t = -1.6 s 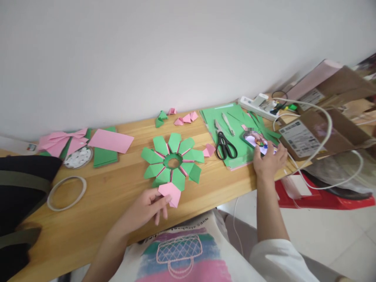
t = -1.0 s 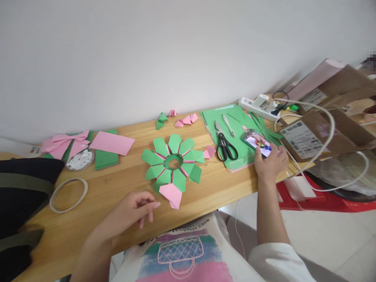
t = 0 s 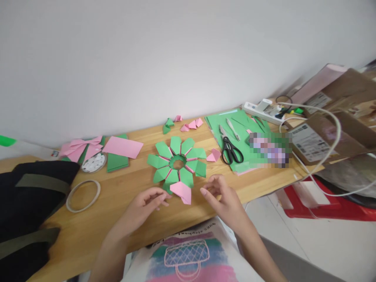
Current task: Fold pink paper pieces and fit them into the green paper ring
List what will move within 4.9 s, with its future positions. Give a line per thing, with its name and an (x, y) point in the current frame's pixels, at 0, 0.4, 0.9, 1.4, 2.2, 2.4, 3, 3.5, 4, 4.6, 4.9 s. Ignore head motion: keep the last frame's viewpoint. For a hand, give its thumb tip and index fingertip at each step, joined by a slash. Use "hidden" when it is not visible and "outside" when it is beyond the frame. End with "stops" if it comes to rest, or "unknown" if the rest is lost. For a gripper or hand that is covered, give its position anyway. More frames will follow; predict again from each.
green paper ring with petals: (177, 163) (177, 163) (179, 162) (178, 162) (179, 162) (179, 162) (181, 162) (182, 159) (184, 157) stops
folded pink paper piece: (182, 192) (182, 192) (188, 178) (187, 175) (187, 176) (187, 181) (187, 176) (187, 175) (187, 174) (187, 172) (187, 169)
left hand: (168, 195)/(169, 199) (178, 198)/(180, 193) (172, 192)/(171, 184) (173, 184)/(179, 179) (179, 182)/(186, 179) (178, 181)/(185, 177) (177, 182)/(187, 178) (177, 180)/(185, 179) (177, 178)/(183, 178) (176, 180)/(188, 180) (175, 180)/(184, 181)
right hand: (202, 189)/(207, 184) (191, 201)/(196, 179) (202, 181)/(199, 183) (200, 178)/(199, 177) (200, 184)/(199, 182) (194, 191)/(194, 186) (194, 180)/(197, 181) (187, 177)/(189, 177) (193, 177)/(181, 177) (194, 174)/(184, 167) (196, 172)/(185, 165)

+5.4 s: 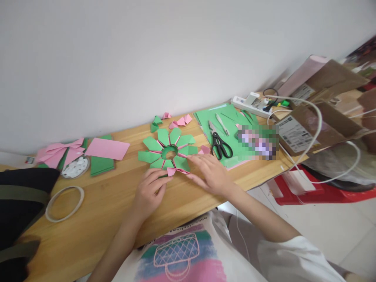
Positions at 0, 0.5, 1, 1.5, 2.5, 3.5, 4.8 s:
folded pink paper piece: (176, 172) (181, 175) (181, 175) (182, 175) (183, 177) (183, 177) (180, 176)
right hand: (187, 175)/(184, 158) (256, 148)/(263, 137) (253, 148)/(261, 142) (253, 149)/(261, 143) (252, 147)/(259, 141) (250, 148)/(261, 142) (257, 150)/(258, 148)

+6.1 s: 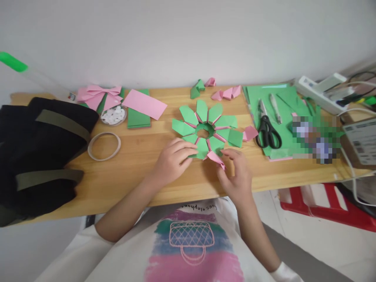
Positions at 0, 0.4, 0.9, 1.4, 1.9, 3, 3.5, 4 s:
right hand: (221, 164)/(219, 152) (213, 159)/(208, 158) (214, 160)/(210, 159) (212, 161)/(208, 161) stops

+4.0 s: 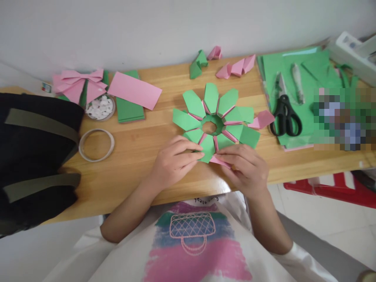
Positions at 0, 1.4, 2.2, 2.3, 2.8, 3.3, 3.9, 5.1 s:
green paper ring with petals: (211, 125) (212, 125) (209, 126) (210, 126) (211, 127) (210, 124) (209, 124) (206, 132)
folded pink paper piece: (219, 161) (222, 159) (222, 162) (222, 162) (227, 156) (230, 146) (227, 154) (225, 144)
left hand: (199, 155)/(204, 158) (201, 159)/(207, 160) (203, 156)/(212, 157) (202, 154)/(211, 157) (204, 154)/(211, 155) (205, 148)/(208, 150) (204, 146)/(208, 148) (203, 144)/(204, 147)
right hand: (219, 160)/(215, 160) (229, 163)/(222, 157) (225, 165)/(227, 151) (227, 166)/(232, 152) (236, 161)/(233, 161) (233, 153)/(235, 145) (239, 148)/(230, 140) (218, 152)/(220, 150)

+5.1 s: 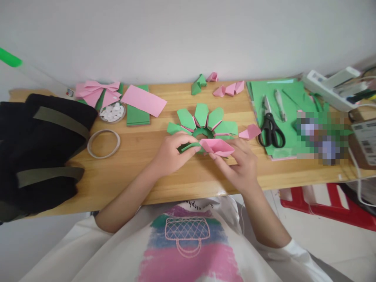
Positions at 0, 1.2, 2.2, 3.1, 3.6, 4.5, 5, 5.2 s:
green paper ring with petals: (202, 136) (202, 135) (203, 134) (203, 130) (203, 121) (202, 123) (205, 144) (205, 145)
folded pink paper piece: (217, 147) (218, 145) (209, 149) (212, 139) (208, 127) (207, 134) (203, 156) (203, 157)
left hand: (199, 147)/(200, 150) (202, 150)/(203, 152) (204, 157)/(206, 159) (202, 147)/(201, 151) (202, 136)/(203, 138) (205, 139)/(205, 142) (202, 166)/(203, 169) (203, 166)/(202, 169)
right hand: (211, 153)/(213, 152) (217, 144)/(217, 143) (211, 144)/(205, 142) (219, 146)/(217, 151) (212, 134)/(213, 138) (207, 140)/(206, 142) (208, 167)/(203, 170) (207, 169)/(203, 170)

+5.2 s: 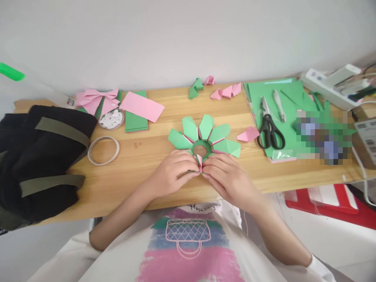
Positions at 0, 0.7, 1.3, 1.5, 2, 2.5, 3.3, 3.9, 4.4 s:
folded pink paper piece: (200, 162) (205, 160) (207, 158) (207, 158) (207, 158) (209, 162) stops
left hand: (200, 172)/(200, 175) (195, 166)/(196, 165) (194, 163)/(195, 162) (194, 163)/(195, 163) (194, 162)/(195, 163) (195, 163)/(196, 164) (197, 164)/(196, 165) (197, 165)/(196, 165) (196, 163)/(195, 162)
right hand: (204, 174)/(201, 176) (211, 170)/(209, 169) (209, 165)/(207, 166) (210, 166)/(207, 167) (209, 166)/(207, 169) (205, 169)/(206, 168) (206, 166)/(203, 167) (204, 168)/(206, 166) (211, 168)/(211, 162)

